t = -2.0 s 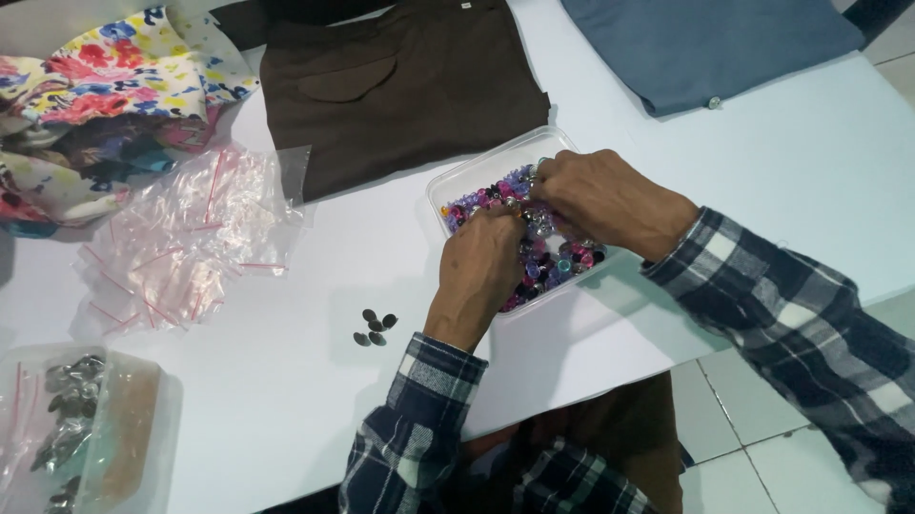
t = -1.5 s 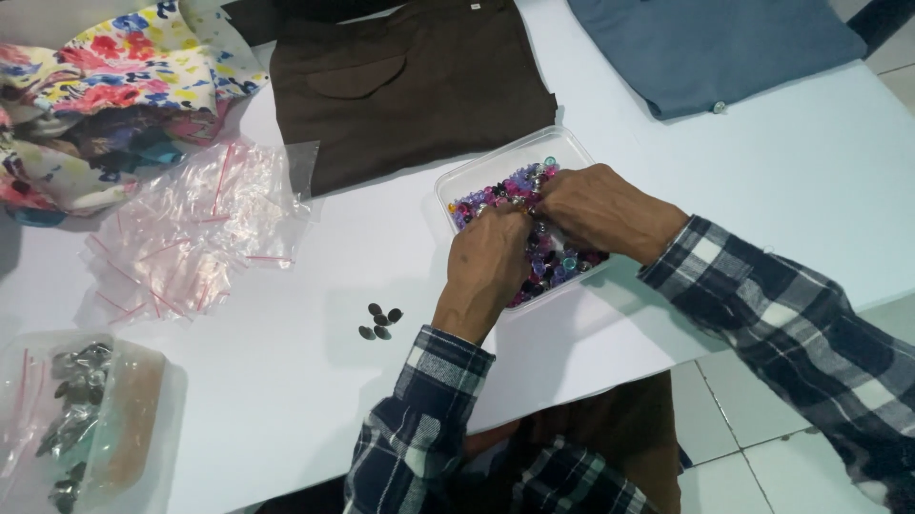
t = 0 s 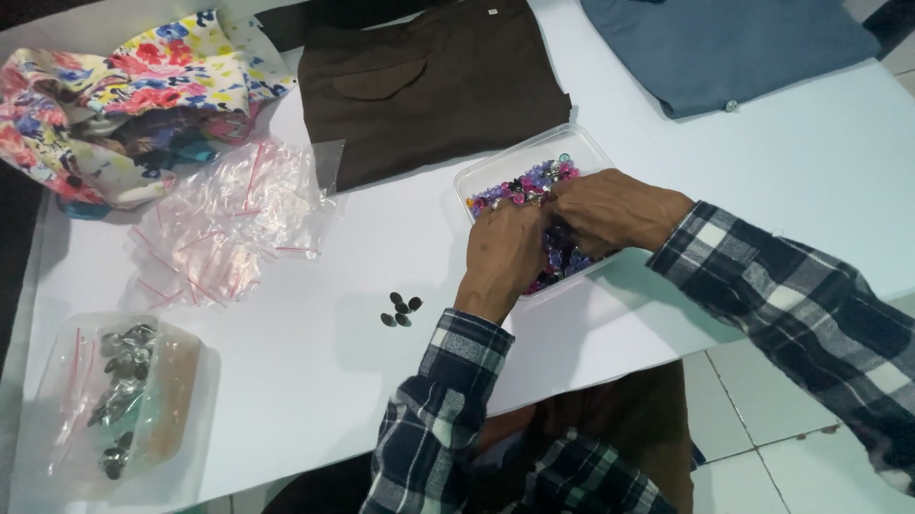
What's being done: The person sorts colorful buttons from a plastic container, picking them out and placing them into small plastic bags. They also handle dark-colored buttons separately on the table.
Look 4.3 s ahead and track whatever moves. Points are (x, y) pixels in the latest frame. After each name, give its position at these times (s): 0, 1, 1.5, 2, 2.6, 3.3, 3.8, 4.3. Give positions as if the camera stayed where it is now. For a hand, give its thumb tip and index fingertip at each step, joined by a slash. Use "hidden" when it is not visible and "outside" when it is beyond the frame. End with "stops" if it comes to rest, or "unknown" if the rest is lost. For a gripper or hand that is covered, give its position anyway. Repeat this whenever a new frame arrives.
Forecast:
left hand: (533, 251)/(537, 233) (530, 248)/(533, 230) (530, 251)/(536, 235) (529, 255)/(537, 239) (522, 224)/(539, 208) (499, 221)/(520, 199) (492, 216)/(517, 197) (492, 211)/(511, 183)
right hand: (580, 226)/(589, 225) (586, 235)/(588, 236) (568, 210)/(560, 212) (582, 188)/(567, 188) (565, 207)/(550, 197) (572, 192)/(556, 182) (547, 200)/(535, 193) (535, 200)/(526, 202)

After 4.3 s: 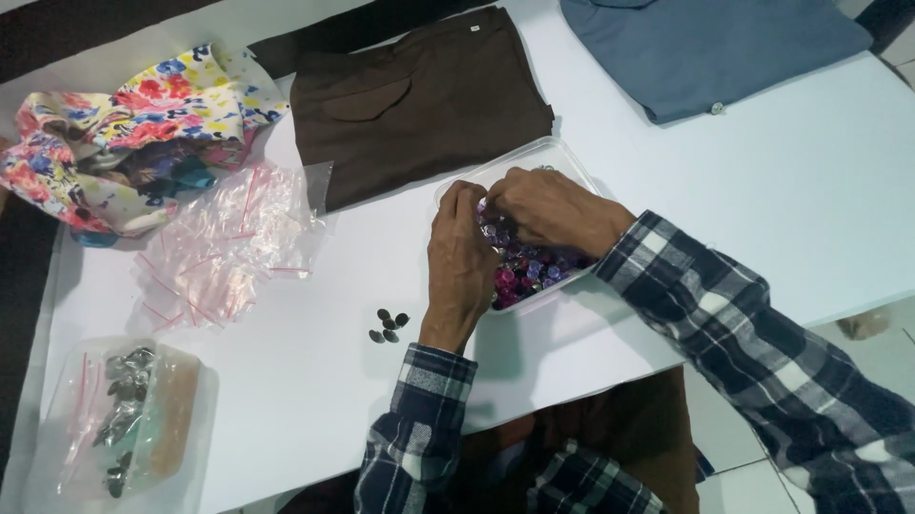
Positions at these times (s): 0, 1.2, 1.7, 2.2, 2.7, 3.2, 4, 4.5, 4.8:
left hand: (472, 227)/(490, 198) (481, 250)/(499, 203) (483, 243)/(503, 201) (484, 248)/(500, 204) (486, 249)/(501, 205) (490, 249)/(502, 209) (471, 224)/(497, 193) (480, 242)/(491, 193) (487, 234)/(491, 229)
right hand: (518, 213)/(510, 214) (555, 201)/(532, 192) (559, 215)/(555, 213) (563, 215)/(557, 208) (547, 221)/(524, 216) (542, 198)/(528, 198) (534, 207)/(526, 202) (527, 195)/(519, 188) (541, 227)/(533, 220)

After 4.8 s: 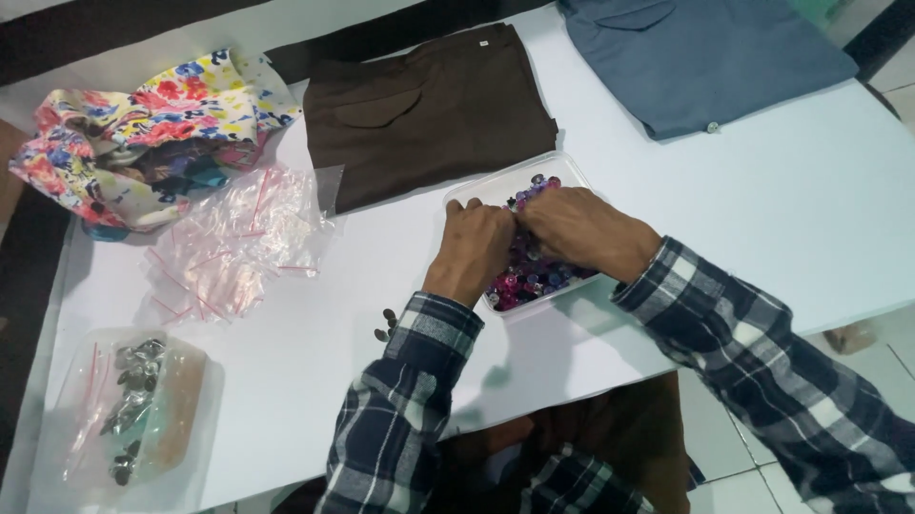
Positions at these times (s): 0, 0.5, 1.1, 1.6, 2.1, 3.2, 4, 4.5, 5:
left hand: (495, 241)/(499, 237) (494, 223)/(510, 219) (477, 242)/(491, 242) (499, 255)/(514, 258) (497, 269)/(510, 275) (495, 241)/(506, 240) (487, 249)/(501, 252) (487, 248)/(506, 247) (477, 232)/(501, 227)
right hand: (548, 236)/(539, 229) (537, 228)/(524, 217) (551, 248)/(531, 242) (548, 271)/(547, 265) (555, 250)/(545, 251) (536, 241)/(528, 234) (551, 266)/(550, 265) (535, 240)/(520, 237) (536, 264)/(526, 255)

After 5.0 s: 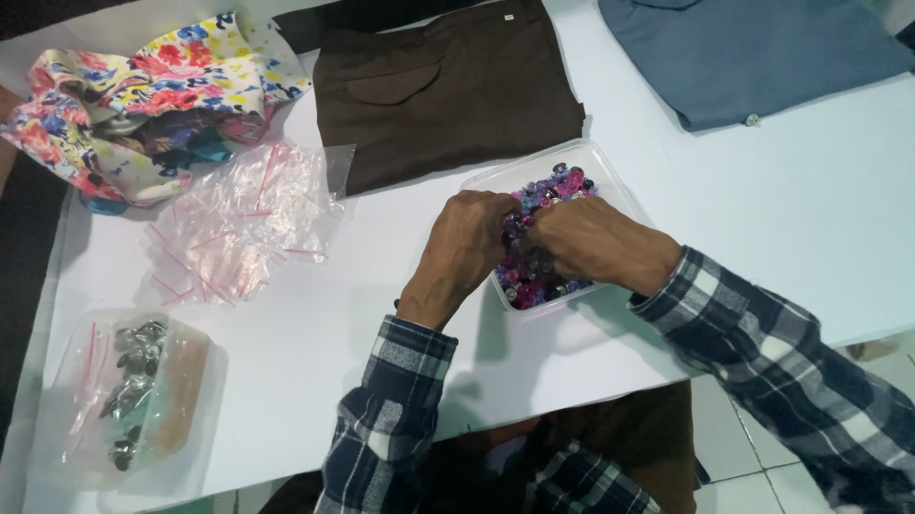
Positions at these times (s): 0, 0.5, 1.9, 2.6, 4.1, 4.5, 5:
dark round button: hidden hidden hidden (538, 219) (408, 329) stops
left hand: (496, 220)/(522, 215) (497, 219)/(521, 218) (511, 240)/(526, 223) (524, 222)/(534, 214) (393, 340)/(395, 333) (392, 345)/(386, 330) (394, 345)/(384, 332)
right hand: (557, 256)/(546, 246) (549, 250)/(550, 246) (541, 234)/(533, 229) (547, 232)/(527, 207) (412, 331)/(410, 322) (417, 334)/(418, 314) (417, 335)/(415, 313)

